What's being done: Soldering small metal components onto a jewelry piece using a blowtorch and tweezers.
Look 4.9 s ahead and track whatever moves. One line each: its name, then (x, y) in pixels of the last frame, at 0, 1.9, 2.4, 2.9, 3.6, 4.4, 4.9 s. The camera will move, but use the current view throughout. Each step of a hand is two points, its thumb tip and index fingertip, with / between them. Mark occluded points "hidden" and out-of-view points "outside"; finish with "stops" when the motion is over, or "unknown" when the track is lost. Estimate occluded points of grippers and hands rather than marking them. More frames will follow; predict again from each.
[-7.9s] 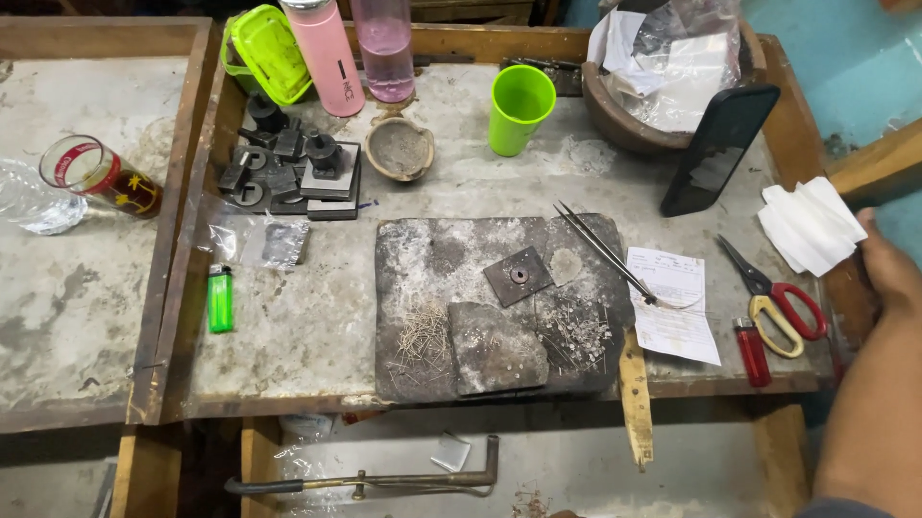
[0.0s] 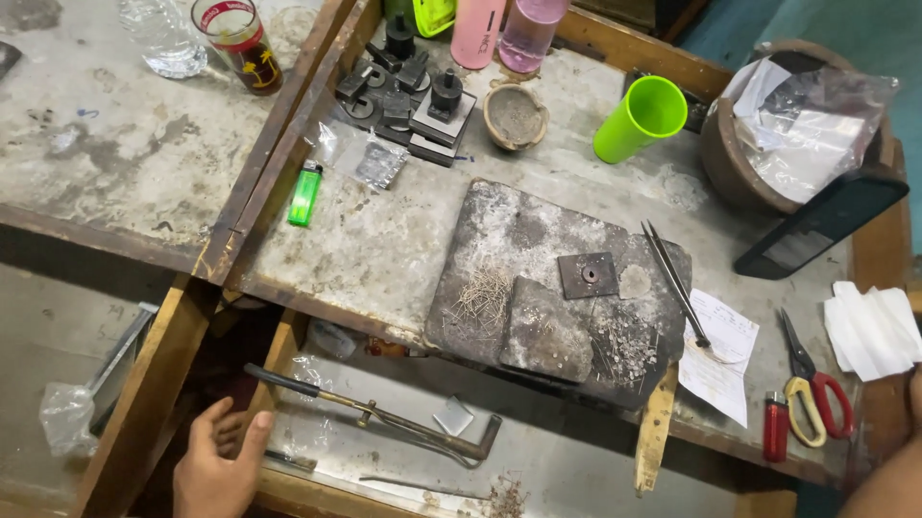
left hand: (263, 415)/(230, 404) (307, 260)/(265, 224) (327, 259)/(286, 228) (409, 319)/(394, 236) (430, 382)/(372, 269) (405, 364)/(356, 259) (386, 357)/(338, 266)

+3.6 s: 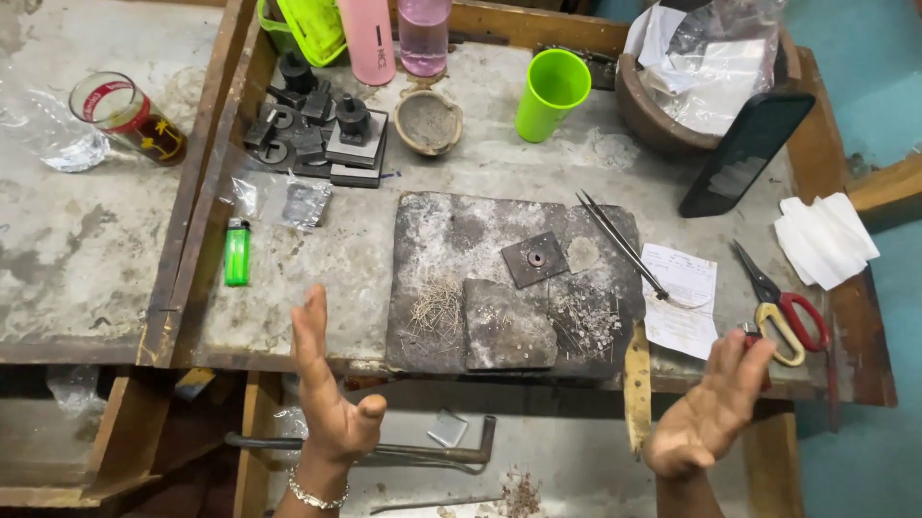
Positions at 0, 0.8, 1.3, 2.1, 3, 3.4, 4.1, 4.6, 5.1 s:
left hand: (378, 405)/(294, 310) (348, 394)/(280, 304) (331, 391)/(264, 315) (320, 331)/(324, 327) (320, 326)/(321, 329) (319, 325)/(321, 327) (339, 339)/(323, 317) stops
right hand: (706, 467)/(758, 363) (771, 418)/(813, 355) (770, 438)/(801, 350) (785, 386)/(798, 346) (782, 295)/(818, 278) (750, 191)/(785, 156) (728, 203)/(747, 180) (756, 179)/(746, 187) (743, 186)/(745, 187)

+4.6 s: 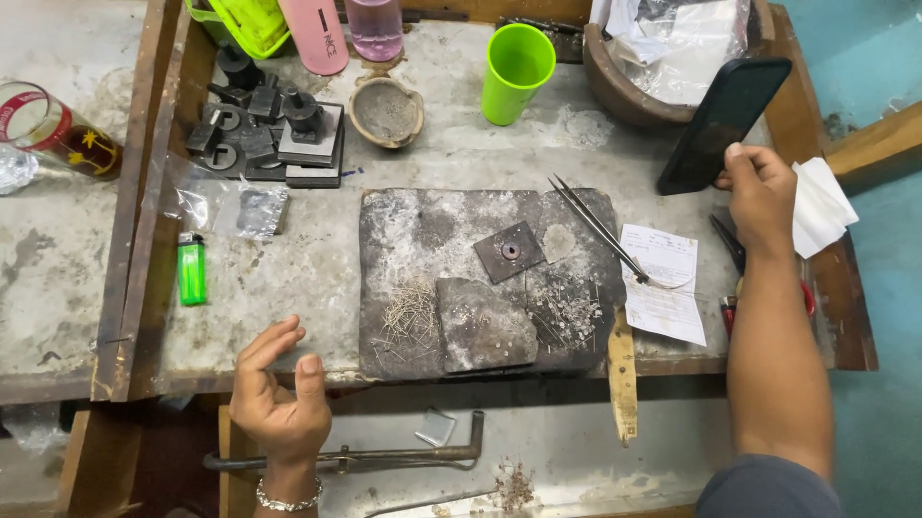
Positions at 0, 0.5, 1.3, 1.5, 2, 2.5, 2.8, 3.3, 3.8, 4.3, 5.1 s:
right hand: (734, 149)/(723, 157) (721, 156)/(723, 157) (704, 159)/(737, 141) (664, 167)/(731, 142) (677, 155)/(741, 134) (674, 162)/(744, 125) (683, 159)/(746, 126) (709, 183)/(733, 146) (705, 185)/(730, 151) (703, 183)/(732, 150) (707, 172)/(728, 148)

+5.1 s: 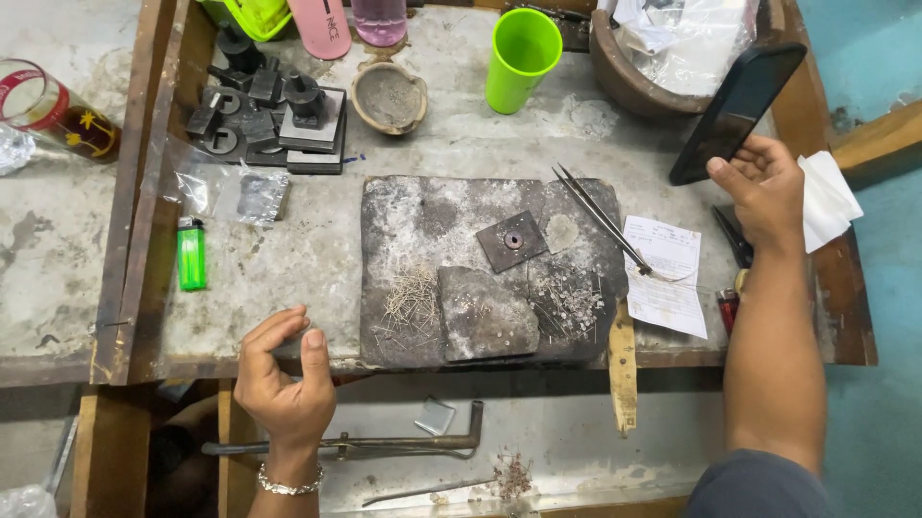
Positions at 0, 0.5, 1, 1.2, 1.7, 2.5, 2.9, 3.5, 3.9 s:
right hand: (712, 164)/(734, 139) (703, 164)/(731, 140) (730, 135)/(730, 148) (717, 144)/(730, 143) (718, 149)/(731, 140) (699, 176)/(728, 141) (708, 176)/(727, 140) (706, 166)/(727, 140) (710, 157)/(727, 140)

